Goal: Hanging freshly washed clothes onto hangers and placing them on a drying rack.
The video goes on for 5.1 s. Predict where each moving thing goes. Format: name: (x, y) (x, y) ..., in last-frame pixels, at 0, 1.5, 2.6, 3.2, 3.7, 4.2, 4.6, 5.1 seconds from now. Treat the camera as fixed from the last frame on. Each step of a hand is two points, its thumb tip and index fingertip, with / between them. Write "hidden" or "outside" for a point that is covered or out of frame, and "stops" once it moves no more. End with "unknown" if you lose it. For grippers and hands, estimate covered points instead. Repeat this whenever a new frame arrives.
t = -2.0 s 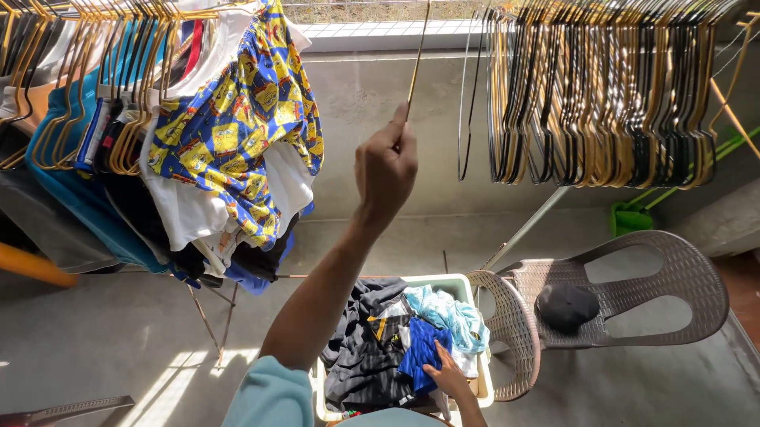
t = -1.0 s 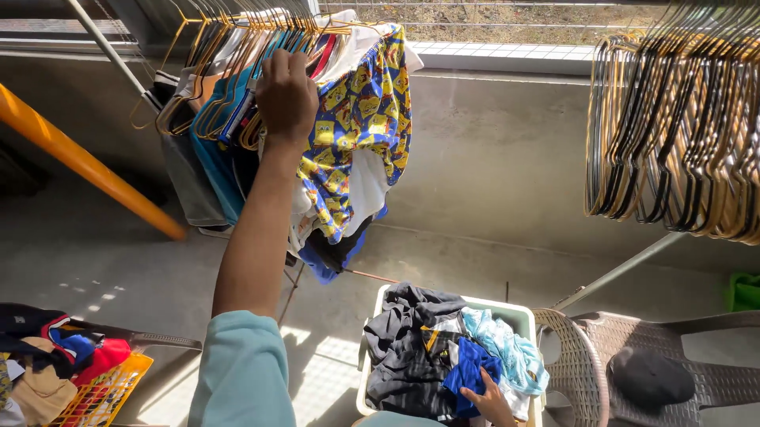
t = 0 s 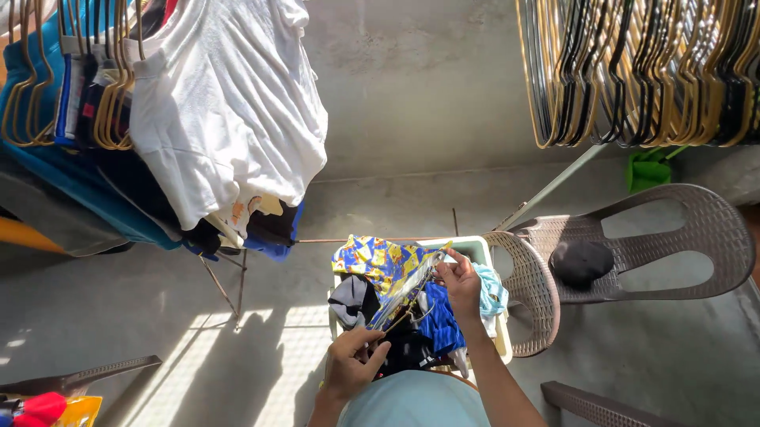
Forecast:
blue and yellow cartoon shorts: (386, 270) (398, 309) (435, 308) stops
gold wire hanger: (406, 297) (285, 252) outside (526, 40) hidden hidden hidden hidden
white T-shirt with colorful print: (232, 113) (232, 113) (232, 113) (232, 113) (262, 96) (324, 82) (379, 237) (380, 287)
gold wire hanger: outside outside outside outside outside outside (367, 234) (395, 297)
left hand: (385, 348)/(381, 338) (337, 300)/(330, 298) (448, 0)/outside outside (161, 1)/outside (200, 1)/outside (332, 263)/(330, 252) (345, 336)/(345, 321)
right hand: (440, 265)/(445, 251) (439, 320)/(434, 314) (473, 307)/(474, 291) (502, 317)/(501, 304) (486, 388)/(451, 363) (565, 419)/(538, 403) (546, 308)/(538, 296) (447, 296)/(445, 284)

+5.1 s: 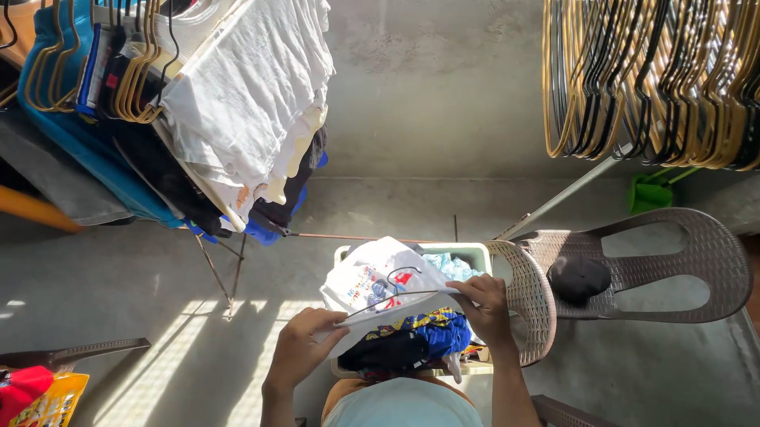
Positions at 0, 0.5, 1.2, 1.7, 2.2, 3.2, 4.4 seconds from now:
white T-shirt with colorful print: (382, 285) (388, 284) (387, 278) (394, 272) (402, 292) (390, 293) (390, 293)
gold wire hanger: (398, 295) (408, 287) (414, 296) (398, 281) (410, 277) (431, 272) (529, 46)
left hand: (344, 331)/(345, 316) (342, 317)/(346, 304) (386, 301)/(389, 295) (336, 292)/(343, 291) (347, 305)/(357, 301) (359, 297)/(364, 283) (401, 22)/(390, 6)
right hand: (449, 298)/(447, 286) (460, 296)/(457, 283) (438, 300)/(433, 289) (470, 281)/(467, 273) (467, 309)/(460, 267) (539, 262)/(519, 243) (465, 303)/(457, 301)

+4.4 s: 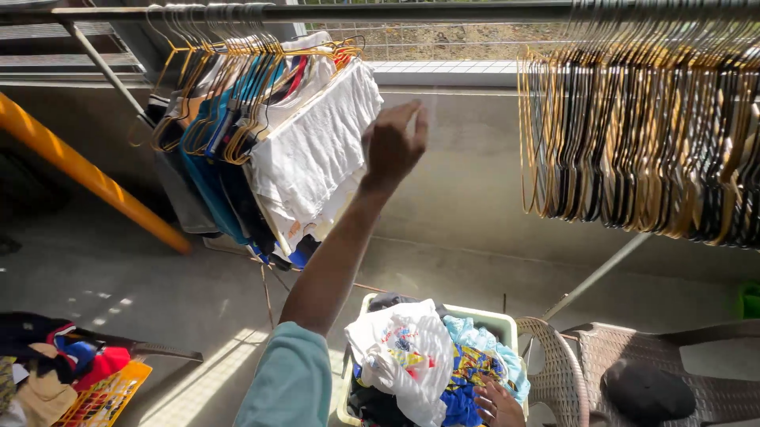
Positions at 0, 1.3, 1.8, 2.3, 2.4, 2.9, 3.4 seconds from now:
plain white cloth: (315, 142) (376, 188) (408, 344) (389, 344) (386, 341) (392, 321) (496, 350)
gold wire hanger: (303, 77) (368, 198) (391, 304) (397, 280) (387, 275) (365, 263) (326, 264)
left hand: (420, 114)/(414, 104) (319, 259)/(321, 245) (325, 362)/(330, 349) (336, 341)/(340, 335) (329, 337)/(333, 333) (319, 321)/(320, 317) (307, 322)/(311, 317)
right hand: (489, 381)/(483, 377) (469, 370)/(465, 362) (458, 312)/(466, 301) (408, 326)/(415, 333) (416, 323)/(424, 331) (449, 343)/(450, 347) (529, 345)/(523, 337)

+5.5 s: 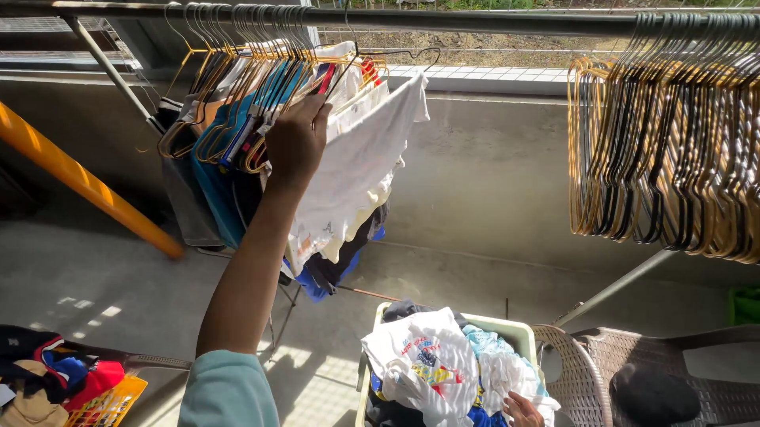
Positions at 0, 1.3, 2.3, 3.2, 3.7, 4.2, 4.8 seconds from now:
plain white cloth: (356, 160) (408, 365) (432, 358) (509, 355) (467, 372) stops
black wire hanger: (362, 62) (411, 317) (434, 323) (347, 315) (400, 300) (477, 160) (561, 149)
gold wire hanger: hidden (286, 153) (286, 153) (286, 153) (286, 153) (286, 153) (295, 91)
left hand: (325, 105)/(321, 96) (352, 366)/(358, 354) (370, 373)/(376, 361) (337, 335)/(342, 330) (402, 329)/(412, 322) (381, 192)/(379, 180) (292, 150)/(276, 131)
right hand: (510, 399)/(510, 392) (471, 333)/(474, 324) (478, 330)/(487, 323) (565, 353)/(566, 341) (410, 387)/(421, 341) (490, 239)/(492, 220) (521, 213)/(577, 204)

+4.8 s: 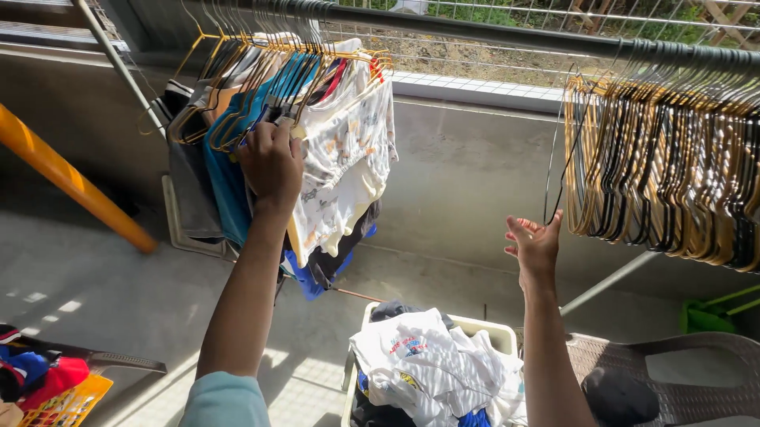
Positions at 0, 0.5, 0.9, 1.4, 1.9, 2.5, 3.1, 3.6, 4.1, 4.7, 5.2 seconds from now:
white animal-print shorts: (342, 148) (371, 161) (430, 179) (428, 303) (461, 328) (430, 362) (441, 363) stops
gold wire hanger: (315, 77) (374, 71) (424, 82) (395, 250) (338, 286) (422, 224) (654, 134) (573, 129) stops
cream shorts: (321, 171) (321, 171) (321, 171) (321, 171) (321, 171) (321, 171) (321, 171) (321, 171) (321, 171) (321, 171) (329, 127)
gold wire hanger: hidden hidden hidden (283, 128) (283, 128) (283, 128) (283, 128) (283, 128) hidden hidden (294, 56)
left hand: (295, 139)/(281, 118) (324, 136)/(320, 133) (343, 177)/(343, 170) (341, 334)/(341, 327) (316, 344)/(318, 341) (365, 292)/(365, 281) (513, 170)/(515, 152) (436, 357)/(409, 320) (421, 416)/(405, 369) (441, 420)/(406, 371) (298, 138)/(286, 114)
right hand: (511, 217)/(561, 212) (439, 358)/(439, 344) (438, 358)/(435, 345) (407, 337)/(401, 342) (567, 377)/(541, 351) (467, 402)/(479, 395) outside/(492, 416) (505, 383)/(523, 367) (447, 403)/(474, 354) (457, 407)/(477, 353) unknown

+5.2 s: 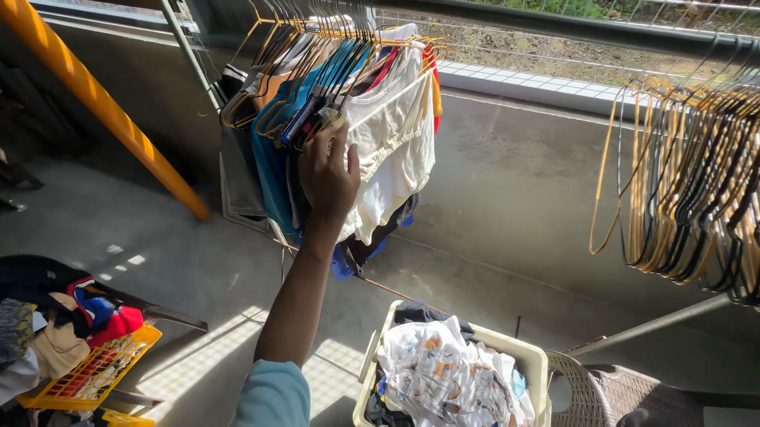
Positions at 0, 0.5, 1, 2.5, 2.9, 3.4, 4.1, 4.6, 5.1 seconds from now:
cream shorts: (386, 142) (420, 147) (473, 331) (504, 413) stops
gold wire hanger: (362, 77) (428, 72) (457, 278) (465, 269) (555, 171) (651, 185) (638, 185) hidden hidden
white tank top: (386, 196) (386, 196) (386, 196) (386, 196) (386, 196) (386, 196) (430, 169) (454, 298) (410, 366)
gold wire hanger: hidden hidden (396, 78) (396, 78) (396, 78) (389, 87) (446, 88) (503, 287) (432, 322)
left hand: (355, 149)/(347, 127) (383, 118)/(382, 109) (392, 347)/(396, 342) (487, 317)/(486, 309) (346, 162)/(334, 136) (350, 146)/(341, 143) (367, 143)/(370, 128) (396, 314)/(393, 308) (354, 368)/(351, 361)

